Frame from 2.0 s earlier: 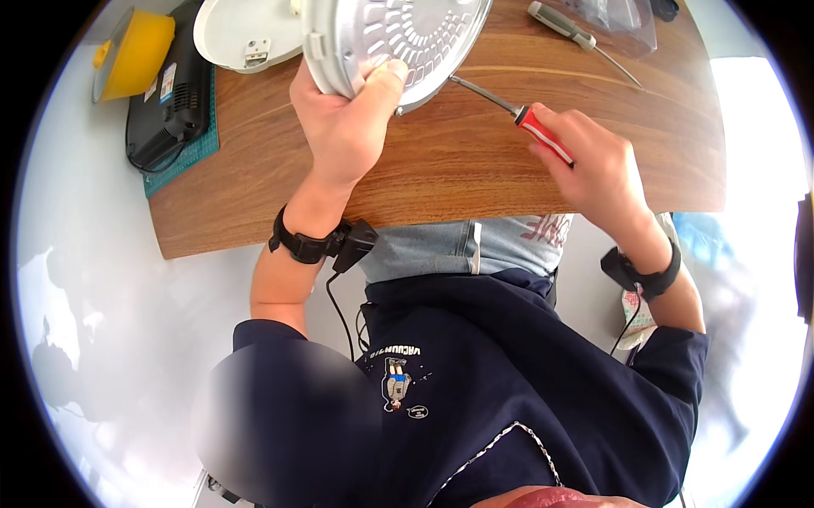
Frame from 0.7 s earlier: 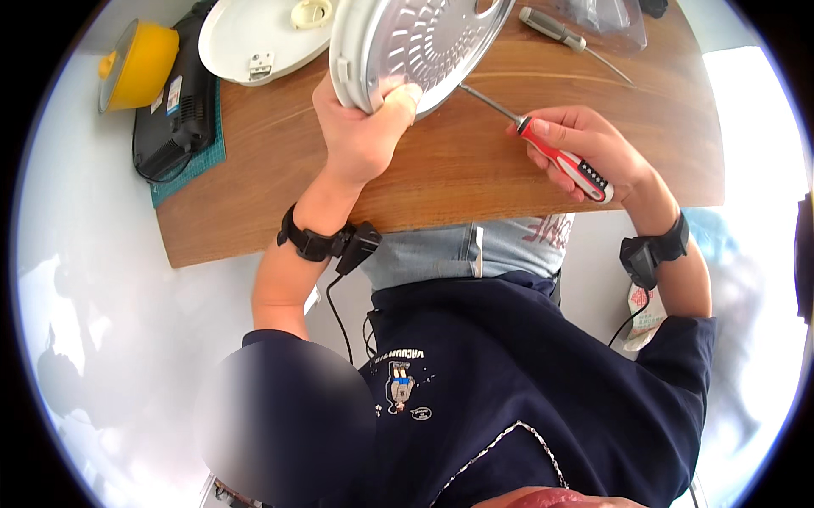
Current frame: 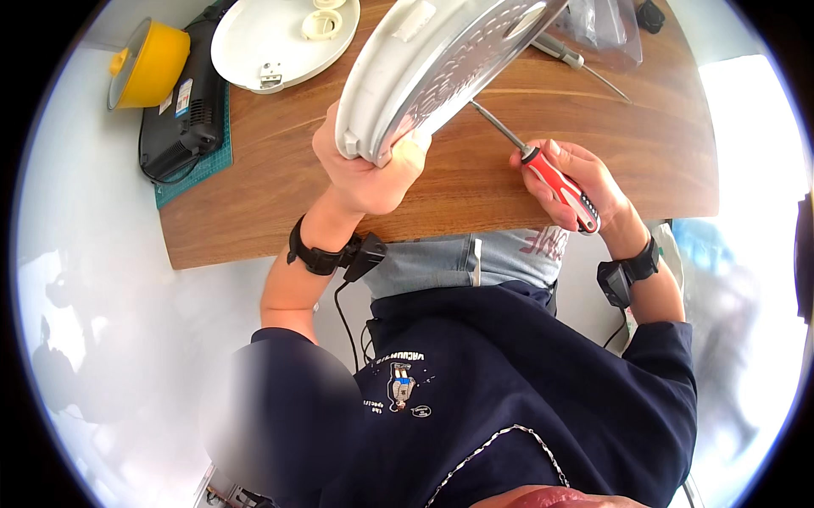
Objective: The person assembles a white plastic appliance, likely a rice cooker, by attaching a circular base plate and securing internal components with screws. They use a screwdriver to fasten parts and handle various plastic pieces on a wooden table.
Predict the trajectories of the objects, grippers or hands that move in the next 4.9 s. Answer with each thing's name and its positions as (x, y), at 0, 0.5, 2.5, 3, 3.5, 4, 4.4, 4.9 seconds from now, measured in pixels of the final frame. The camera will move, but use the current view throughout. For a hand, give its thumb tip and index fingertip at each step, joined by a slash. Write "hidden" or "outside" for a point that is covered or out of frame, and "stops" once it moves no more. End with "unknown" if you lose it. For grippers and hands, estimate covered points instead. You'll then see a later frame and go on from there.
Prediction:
round metal inner lid with white rim: (439, 57) (559, 141) (511, 110) (513, 112) (544, 137) (517, 32) (485, 26) (490, 27)
red stars-and-stripes screwdriver: (541, 166) (603, 79) (603, 50) (602, 53) (607, 91) (633, 69) (599, 62) (607, 69)
left hand: (411, 134)/(402, 108) (527, 226)/(560, 249) (432, 87)/(435, 45) (432, 88)/(442, 52) (469, 103)/(476, 77) (474, 78)/(473, 86) (357, 25)/(378, 40) (386, 56)/(386, 48)
right hand: (549, 136)/(514, 164) (615, 97)/(582, 91) (608, 76)/(560, 82) (608, 78)/(561, 85) (640, 76)/(594, 66) (627, 72)/(606, 59) (580, 47)/(570, 45) (586, 49)/(574, 47)

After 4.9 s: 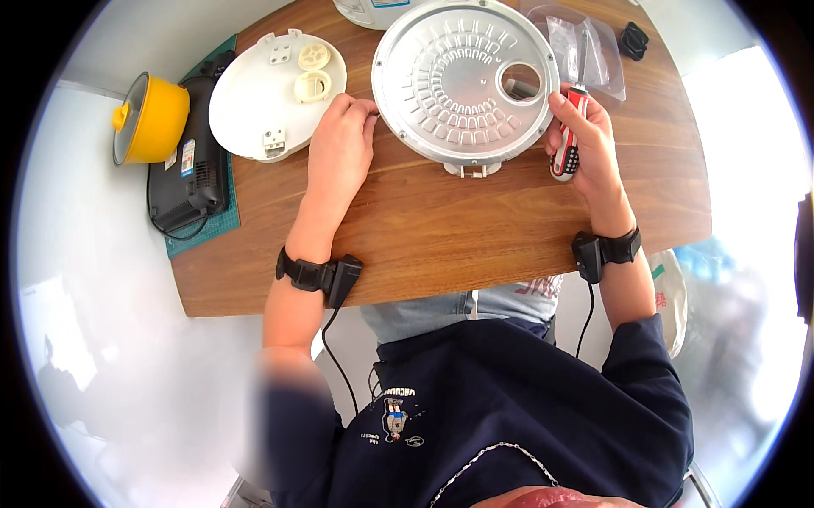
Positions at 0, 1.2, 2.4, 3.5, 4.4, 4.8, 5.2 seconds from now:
round metal inner lid with white rim: (466, 81) (572, 25) (414, 126) (421, 128) (423, 121) (455, 56) (449, 94)
red stars-and-stripes screwdriver: (574, 112) (654, 125) (521, 95) (567, 108) stops
clear plastic parts box: (581, 51) (581, 51) (581, 51) outside stops
left hand: (373, 117)/(373, 109) (532, 34)/(530, 18) (338, 119)/(352, 99) (355, 119)/(366, 101) (312, 99)/(361, 83) (274, 70)/(270, 55) (321, 68)/(308, 51)
right hand: (556, 91)/(545, 89) (635, 82)/(631, 89) (531, 112)/(519, 91) (571, 7)/outside (487, 95)/(491, 81) (505, 81)/(497, 76) (511, 86)/(495, 96)

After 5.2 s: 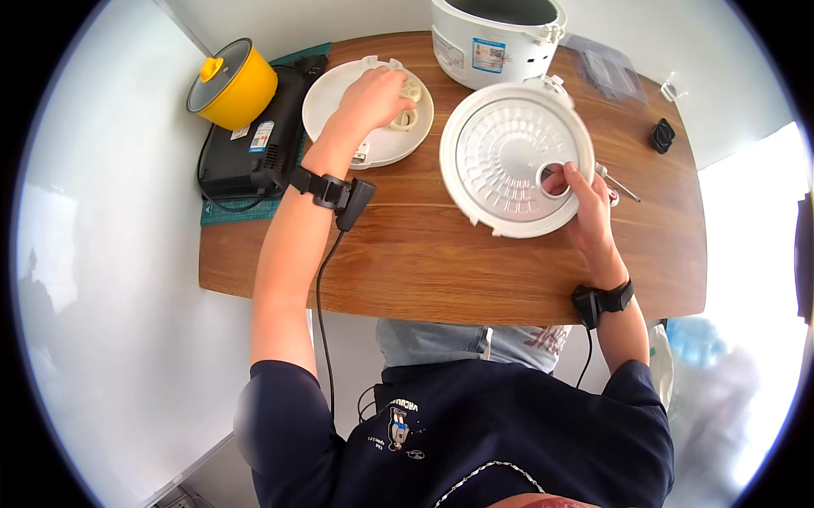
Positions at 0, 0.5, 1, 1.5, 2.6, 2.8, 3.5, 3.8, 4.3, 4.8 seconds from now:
round metal inner lid with white rim: (516, 159) (511, 173) (523, 163) (555, 143) (550, 145) (550, 145) (542, 150) (539, 151) (539, 154) (501, 168)
small cream round valve cap: (411, 90) (411, 83) (439, 154) (463, 198) stops
left hand: (410, 102)/(402, 83) (413, 90)/(405, 69) (442, 169)/(443, 135) (460, 212)/(468, 184) (462, 192)/(462, 170) (461, 185)/(461, 165) (317, 114)/(301, 111) (326, 122)/(330, 118) (327, 131)/(322, 118) (326, 134)/(324, 121)
right hand: (567, 164)/(552, 169) (568, 162)/(538, 178) (584, 160)/(555, 169) (626, 155)/(593, 165) (616, 154)/(585, 165) (617, 156)/(586, 166) (615, 157)/(584, 165) (615, 156)/(585, 167) (613, 153)/(585, 167) (566, 153)/(545, 162)

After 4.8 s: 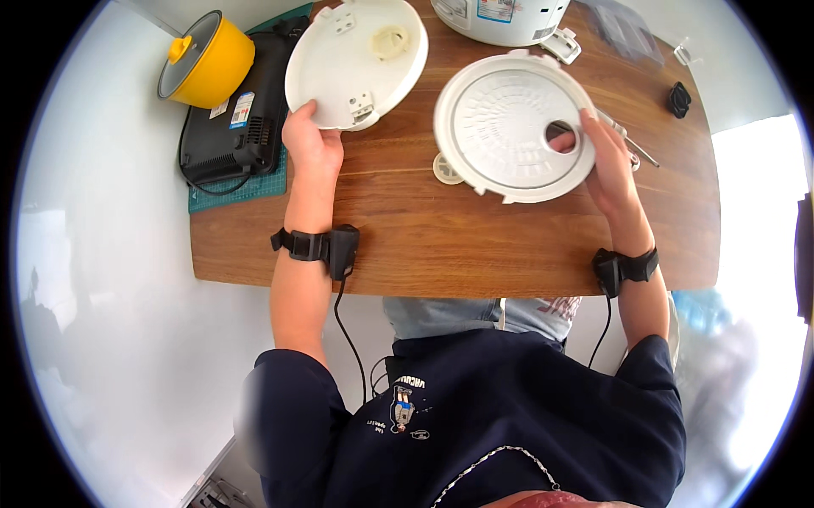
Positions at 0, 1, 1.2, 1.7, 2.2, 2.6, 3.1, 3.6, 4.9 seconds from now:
round metal inner lid with white rim: (515, 127) (415, 92) (397, 63) (381, 59) stops
red stars-and-stripes screwdriver: (631, 160) (631, 160) (631, 160) (604, 148) (635, 112) (617, 92) (524, 157) (516, 156) (566, 139)
white plastic outer lid: (356, 61) (331, 52) (332, 46) (491, 123) (498, 144) (498, 142) (500, 149) (498, 150) (506, 149)
small cream round valve cap: (446, 169) (440, 155) (412, 109) (408, 105) (404, 101) (404, 101) (404, 101) (404, 101) hidden
left hand: (312, 100)/(308, 86) (298, 100)/(298, 80) (298, 95)/(300, 75) (411, 109)/(414, 83) (435, 126)/(443, 102) (444, 127)/(452, 103) (446, 137)/(457, 108) stops
right hand: (584, 112)/(560, 119) (451, 171)/(463, 96) (414, 129)/(432, 66) (591, 152)/(594, 122) (639, 147)/(648, 119) (676, 94)/(692, 53) (558, 160)/(596, 66) (543, 152)/(575, 69) (490, 205)/(472, 133)

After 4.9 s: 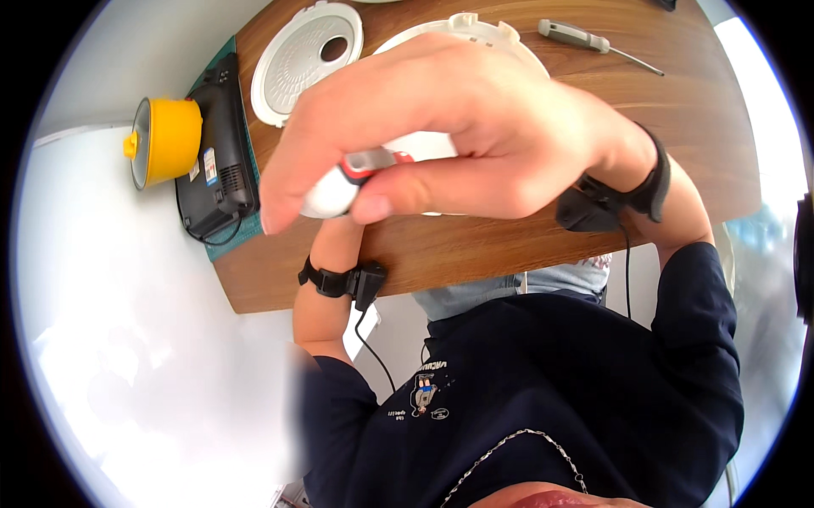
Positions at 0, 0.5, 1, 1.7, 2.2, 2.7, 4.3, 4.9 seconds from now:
red stars-and-stripes screwdriver: (369, 165) (394, 159) (373, 172) (365, 170) (340, 168) (331, 167) (440, 127) (525, 87)
white plastic outer lid: (455, 114) (467, 111) (457, 117) (441, 124) (446, 118) (442, 118) (450, 117) (455, 114)
left hand: (386, 121)/(395, 91) (386, 123)/(397, 94) (379, 126)/(389, 97) (378, 119)/(388, 92) (378, 111)/(386, 87) (382, 106)/(392, 87) (383, 129)/(377, 89) (383, 126)/(376, 85)
right hand: (362, 251)/(279, 207) (348, 203)/(282, 176) (359, 196)/(247, 170) (380, 188)/(271, 146) (358, 180)/(243, 133) (332, 183)/(181, 146) (386, 142)/(348, 115) (438, 146)/(442, 146)

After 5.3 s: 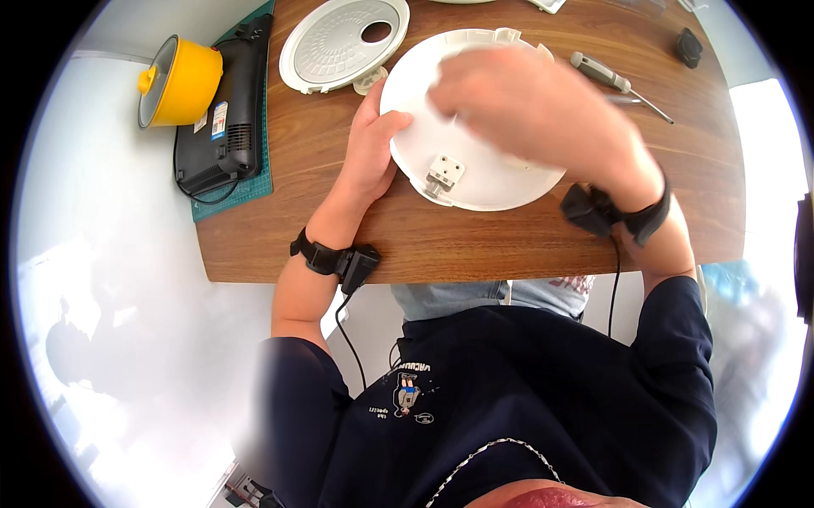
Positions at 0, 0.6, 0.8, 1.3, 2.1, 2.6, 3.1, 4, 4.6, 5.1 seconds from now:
red stars-and-stripes screwdriver: (579, 102) (572, 17) (570, 2) (576, 21) (541, 24) stops
right hand: (474, 103)/(462, 97) (567, 27)/(565, 24) (572, 0)/outside unknown

